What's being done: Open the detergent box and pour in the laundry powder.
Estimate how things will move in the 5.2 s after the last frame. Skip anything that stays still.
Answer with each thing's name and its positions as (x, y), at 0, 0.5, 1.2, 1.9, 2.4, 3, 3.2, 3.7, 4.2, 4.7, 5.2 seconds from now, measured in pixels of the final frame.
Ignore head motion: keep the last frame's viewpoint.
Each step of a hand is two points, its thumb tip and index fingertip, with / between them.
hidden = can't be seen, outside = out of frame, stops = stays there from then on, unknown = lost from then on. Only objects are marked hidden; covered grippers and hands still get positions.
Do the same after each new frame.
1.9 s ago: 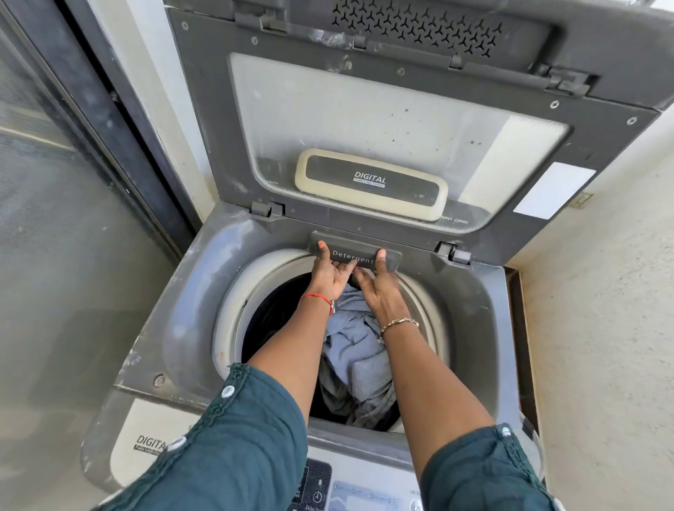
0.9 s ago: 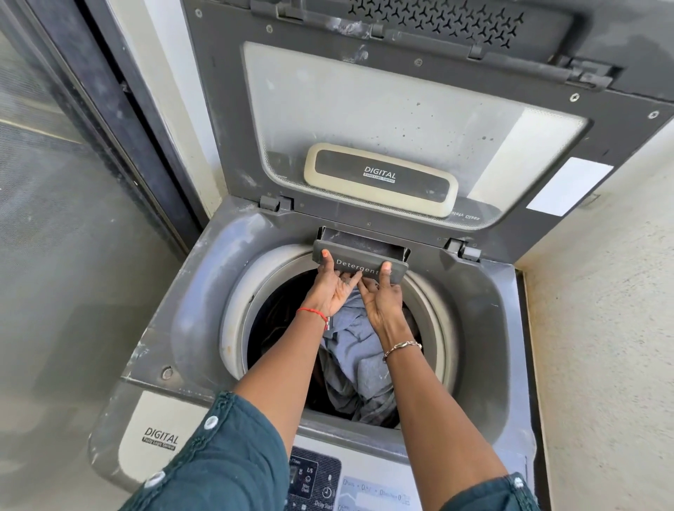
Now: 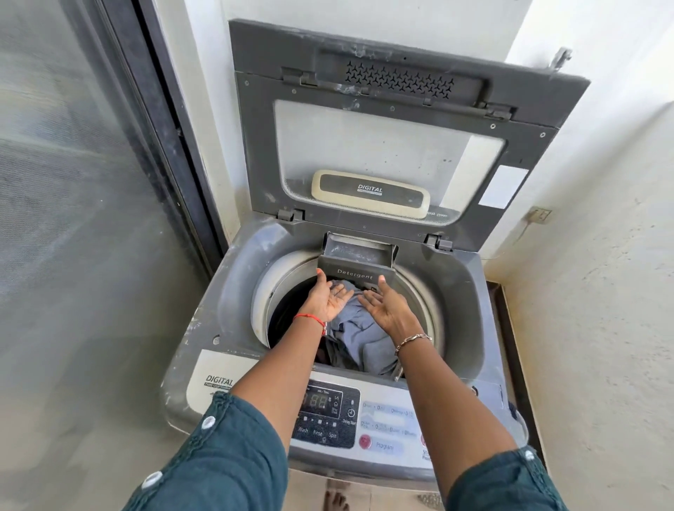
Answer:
orange laundry powder packet: hidden hidden outside outside outside outside outside outside (550, 178) (430, 220) (422, 221)
left hand: (321, 267)/(331, 282) (323, 254)/(335, 274) (566, 239)/(572, 253) outside outside outside outside outside (512, 234)/(518, 215) (417, 262)/(423, 253) (369, 268)/(357, 265)
right hand: (376, 278)/(371, 288) (387, 284)/(382, 285) (590, 251)/(574, 262) outside outside outside outside outside (617, 157)/outside (409, 250)/(406, 243) (416, 249)/(427, 239)

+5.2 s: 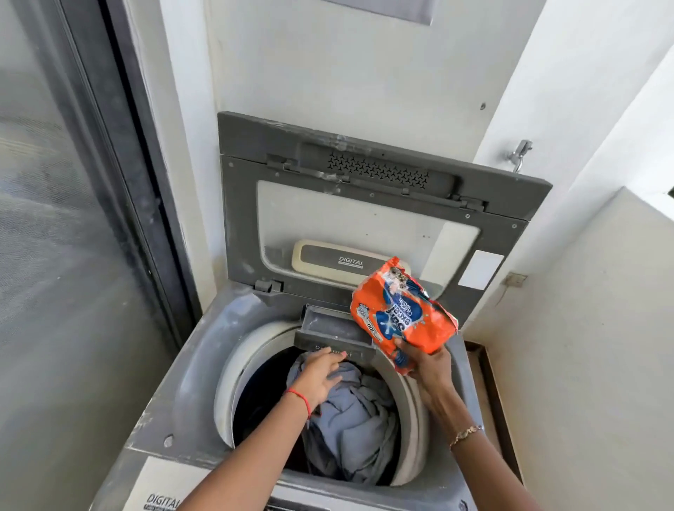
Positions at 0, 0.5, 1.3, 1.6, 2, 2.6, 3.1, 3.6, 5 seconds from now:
orange laundry powder packet: (401, 314) (384, 314) (388, 310) (400, 312) (448, 311) outside outside outside hidden
left hand: (346, 359)/(334, 352) (335, 356)/(334, 351) (335, 356)/(337, 352) (342, 350)/(344, 348) (412, 319)/(415, 312) outside outside outside (413, 320)/(421, 322)
right hand: (394, 345)/(406, 332) (388, 337)/(402, 321) (392, 334)/(404, 322) (394, 339)/(407, 326) (424, 334)/(421, 316) outside outside outside (501, 388)/(496, 376)

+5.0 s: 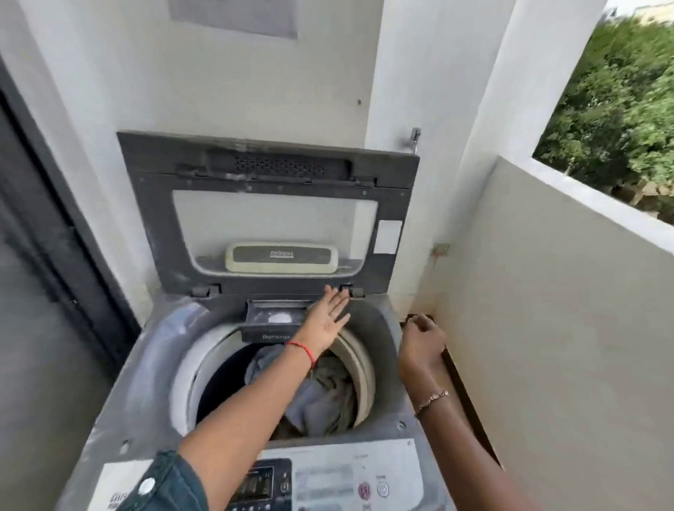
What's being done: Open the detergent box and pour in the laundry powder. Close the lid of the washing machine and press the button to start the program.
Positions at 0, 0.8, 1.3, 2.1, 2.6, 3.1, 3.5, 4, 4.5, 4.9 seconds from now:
washing machine lid with window: (272, 216) (272, 216) (272, 216) (272, 216) (272, 216) (272, 216) (279, 207) (279, 212) (274, 231) (264, 282)
left hand: (331, 288)/(341, 290) (254, 312)/(257, 326) (264, 318)/(254, 326) (257, 308)/(259, 325) (256, 299)/(252, 306) (271, 190)/(217, 180) (280, 165)/(261, 116) (276, 179)/(261, 132) (267, 213)/(259, 167) (264, 305)/(252, 262)
right hand: (411, 327)/(407, 319) (297, 321)/(299, 330) (300, 314)/(303, 321) (305, 308)/(314, 305) (302, 302)/(304, 302) (291, 210)/(288, 210) (287, 157)/(295, 127) (287, 167)/(296, 139) (275, 171)/(283, 156) (247, 261)/(276, 272)

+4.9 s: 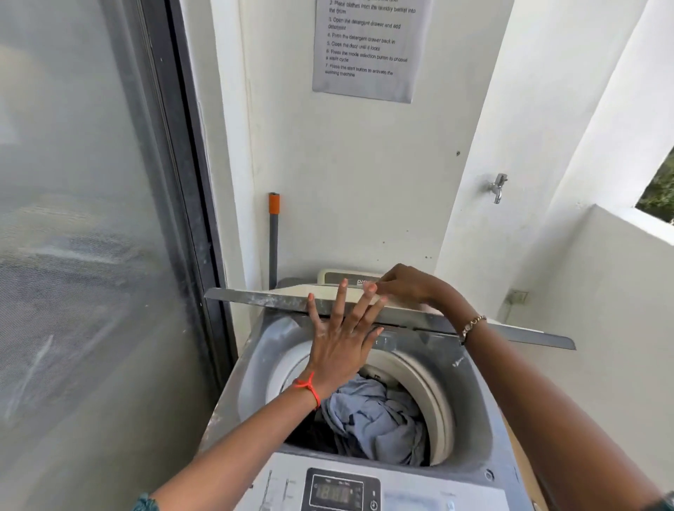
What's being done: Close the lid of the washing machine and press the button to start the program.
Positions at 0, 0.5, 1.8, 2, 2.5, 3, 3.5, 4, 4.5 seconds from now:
washing machine lid with window: (379, 306) (368, 367) (359, 378) stops
left hand: (379, 325)/(379, 288) (378, 435)/(355, 378) (367, 462)/(348, 393) (359, 446)/(347, 395) (345, 438)/(348, 397) (342, 440)/(348, 396) (343, 448)/(350, 400) stops
right hand: (367, 286)/(391, 298) (356, 382)/(373, 397) (346, 424)/(366, 422) (354, 436)/(358, 422) (362, 446)/(368, 418) (429, 477)/(450, 416) outside/(476, 454) outside/(476, 462) outside/(472, 460)

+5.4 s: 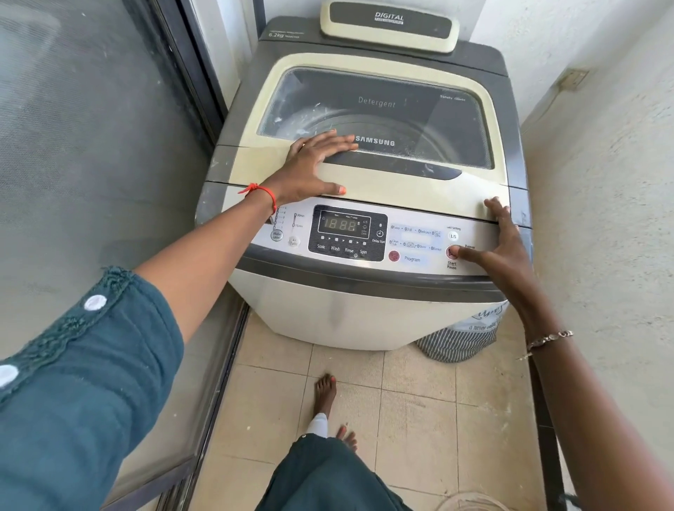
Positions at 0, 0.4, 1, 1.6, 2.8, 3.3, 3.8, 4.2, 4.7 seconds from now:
left hand: (346, 190)/(355, 143) (347, 189)/(353, 142) (349, 188)/(350, 141) (350, 188)/(347, 145) (349, 184)/(340, 153) stops
right hand: (450, 249)/(484, 199) (423, 230)/(468, 200) (330, 242)/(386, 199) (333, 247)/(387, 202) stops

